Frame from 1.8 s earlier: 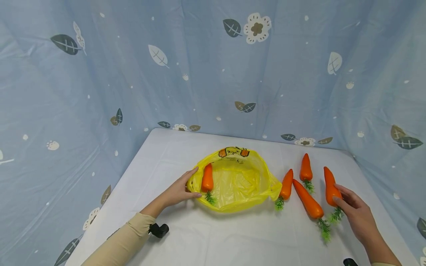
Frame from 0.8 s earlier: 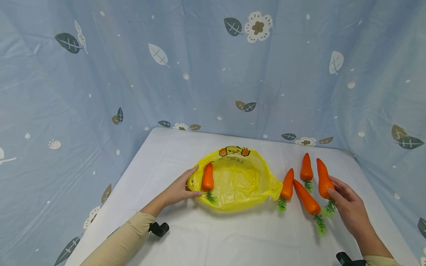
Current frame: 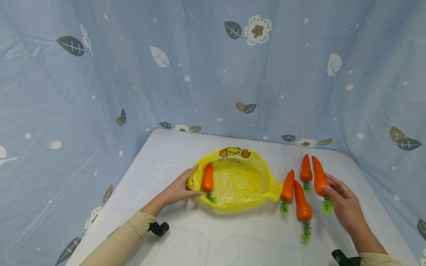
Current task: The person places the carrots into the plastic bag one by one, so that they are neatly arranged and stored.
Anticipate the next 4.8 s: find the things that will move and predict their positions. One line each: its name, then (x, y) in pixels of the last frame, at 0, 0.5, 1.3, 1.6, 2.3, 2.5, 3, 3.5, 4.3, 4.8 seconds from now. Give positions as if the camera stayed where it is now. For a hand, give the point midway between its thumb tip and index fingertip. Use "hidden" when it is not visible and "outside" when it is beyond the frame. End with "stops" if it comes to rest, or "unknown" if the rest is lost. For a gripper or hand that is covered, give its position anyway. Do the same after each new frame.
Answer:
orange toy carrot: (320, 180) (314, 181) (306, 180) (302, 180) (297, 179) (296, 179) (292, 178) (289, 176) (284, 174) (278, 174)
right hand: (325, 181) (318, 181) (310, 181) (307, 181) (300, 182) (299, 182) (295, 181) (292, 180) (286, 178) (282, 178)

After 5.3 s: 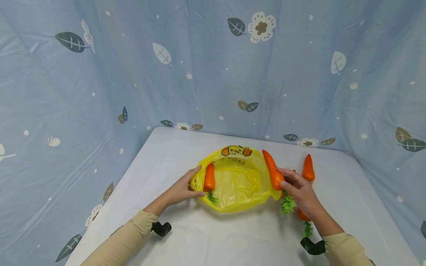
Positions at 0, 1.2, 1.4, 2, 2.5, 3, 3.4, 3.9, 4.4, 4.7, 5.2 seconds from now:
orange toy carrot: (274, 173) (261, 173) (259, 173) (252, 174) (248, 174) (244, 174) (241, 174) (237, 174) (234, 173) (232, 172) (227, 172)
right hand: (279, 177) (264, 177) (262, 177) (255, 178) (251, 177) (246, 176) (242, 176) (238, 176) (234, 174) (231, 173) (227, 173)

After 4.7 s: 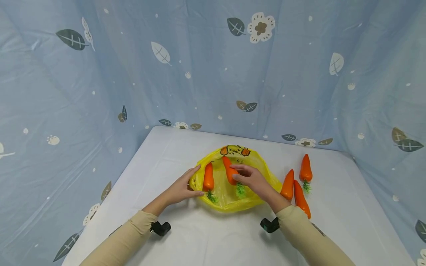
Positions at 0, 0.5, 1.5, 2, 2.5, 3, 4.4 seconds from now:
orange toy carrot: (230, 171) (226, 172) (222, 173) (220, 175) stops
right hand: (230, 173) (225, 172) (220, 175) (216, 177) (215, 179) (214, 181) (217, 178)

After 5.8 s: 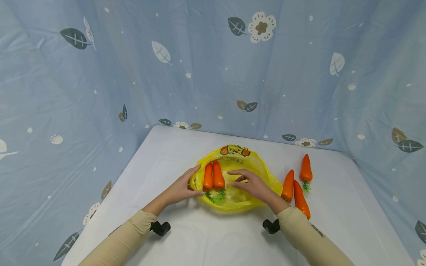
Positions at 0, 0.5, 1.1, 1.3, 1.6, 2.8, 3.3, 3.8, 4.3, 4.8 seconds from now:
right hand: (228, 180) (233, 181) (239, 180) (241, 179) (245, 178) (260, 174) (267, 174) (272, 175) (275, 175) (282, 178)

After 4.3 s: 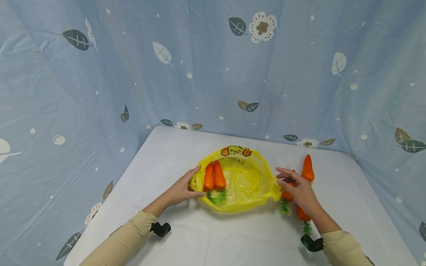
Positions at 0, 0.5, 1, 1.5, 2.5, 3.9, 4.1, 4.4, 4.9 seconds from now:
orange toy carrot: (302, 211) (302, 211) (302, 211) (302, 211) (302, 211) (302, 202) (301, 201) stops
right hand: (276, 176) (283, 178) (291, 180) (297, 182) (306, 191) (298, 203) (299, 202) stops

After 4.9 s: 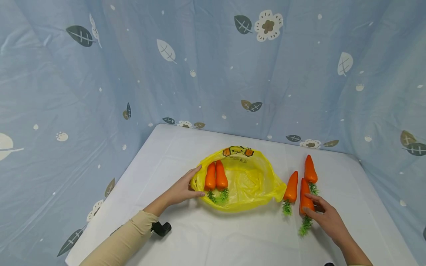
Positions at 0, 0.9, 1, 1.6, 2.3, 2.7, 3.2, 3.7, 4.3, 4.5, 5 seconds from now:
orange toy carrot: (306, 199) (305, 197) (305, 197) (305, 194) (302, 192) (300, 192) (300, 191) (298, 190) (296, 189) stops
right hand: (304, 201) (304, 199) (304, 199) (304, 197) (302, 195) (301, 195) (301, 195) (300, 194) stops

